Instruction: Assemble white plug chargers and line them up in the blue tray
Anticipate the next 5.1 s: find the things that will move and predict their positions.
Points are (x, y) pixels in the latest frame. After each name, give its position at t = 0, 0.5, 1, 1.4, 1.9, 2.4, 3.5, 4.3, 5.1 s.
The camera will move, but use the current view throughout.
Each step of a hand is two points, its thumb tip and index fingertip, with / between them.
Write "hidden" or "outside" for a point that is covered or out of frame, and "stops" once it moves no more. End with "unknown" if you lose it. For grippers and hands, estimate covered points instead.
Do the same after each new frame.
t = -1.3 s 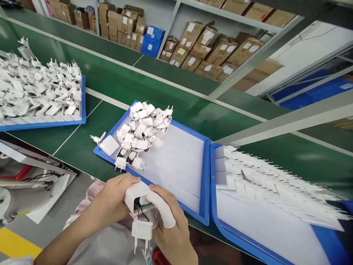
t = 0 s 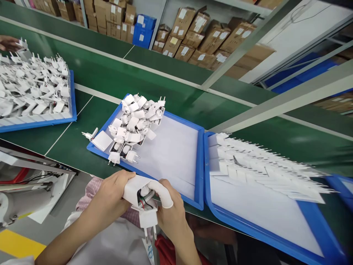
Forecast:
white plug charger: (141, 197) (141, 197) (141, 200) (145, 200) (142, 200) (142, 201) (141, 199) (139, 194) (132, 199)
left hand: (123, 187)/(136, 180) (126, 187)/(136, 184) (127, 191)/(138, 185) (133, 189)/(143, 184) (131, 188)/(140, 183) (132, 190)/(140, 182) (141, 202)/(137, 195) (142, 206)/(138, 184) (138, 216)/(128, 188)
right hand: (155, 191)/(144, 186) (157, 194)/(147, 197) (155, 195)/(148, 201) (159, 200)/(148, 198) (155, 202)/(145, 205) (154, 206)/(150, 219) (152, 214)/(161, 205) (148, 200)/(151, 194) (144, 212)/(146, 192)

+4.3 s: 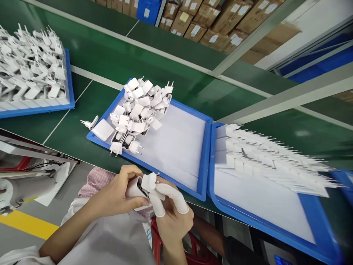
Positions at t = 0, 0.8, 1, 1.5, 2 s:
white plug charger: (142, 186) (135, 193) (137, 198) (128, 174) (123, 172)
left hand: (145, 198)/(141, 176) (142, 211)/(131, 182) (145, 214)/(138, 188) (133, 182)/(127, 167) (117, 167)/(124, 165)
right hand: (152, 192)/(155, 187) (149, 206)/(152, 186) (149, 210)/(153, 187) (130, 182)/(129, 169) (127, 177)/(122, 171)

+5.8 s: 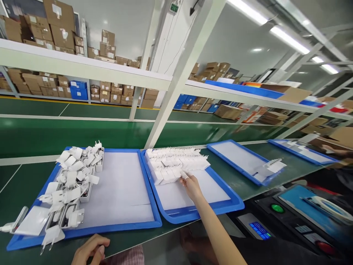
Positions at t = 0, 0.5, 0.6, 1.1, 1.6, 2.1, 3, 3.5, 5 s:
white plug charger: hidden hidden hidden hidden (93, 193) (93, 194) outside (95, 253) outside
right hand: (180, 168)/(178, 171) (127, 189)/(127, 190) (109, 204)/(111, 204) (79, 223)/(75, 212) (87, 201)/(92, 192) (93, 198)/(92, 196) (94, 256)/(90, 235) outside/(100, 245) outside

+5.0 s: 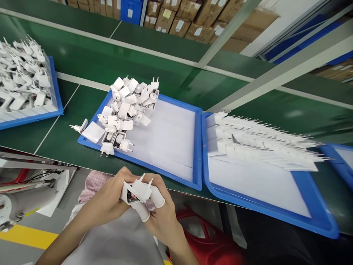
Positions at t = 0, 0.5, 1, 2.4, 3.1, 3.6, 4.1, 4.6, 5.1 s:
white plug charger: (136, 192) (136, 186) (136, 182) (133, 194) (136, 203) (137, 194) (129, 179) stops
left hand: (133, 194)/(137, 188) (132, 193)/(132, 191) (129, 189)/(133, 183) (138, 203)/(138, 183) (136, 209)/(139, 198) (136, 202)/(134, 190) (128, 178)/(132, 175) (127, 170)/(133, 171) (126, 171)/(134, 170)
right hand: (134, 197)/(134, 188) (134, 191)/(132, 175) (134, 186)/(140, 181) (158, 221)/(147, 199) (149, 223)/(143, 190) (148, 207)/(144, 182) (135, 184)/(130, 168) (140, 176)/(137, 168) (136, 172)/(135, 172)

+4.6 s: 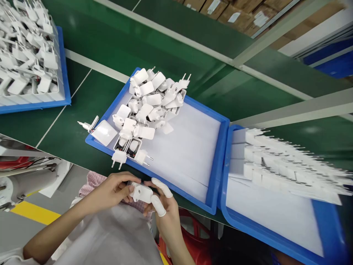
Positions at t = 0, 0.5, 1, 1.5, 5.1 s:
right hand: (152, 193)/(148, 181) (149, 189)/(145, 186) (146, 190)/(143, 183) (145, 190)/(143, 185) (262, 178)/(247, 165)

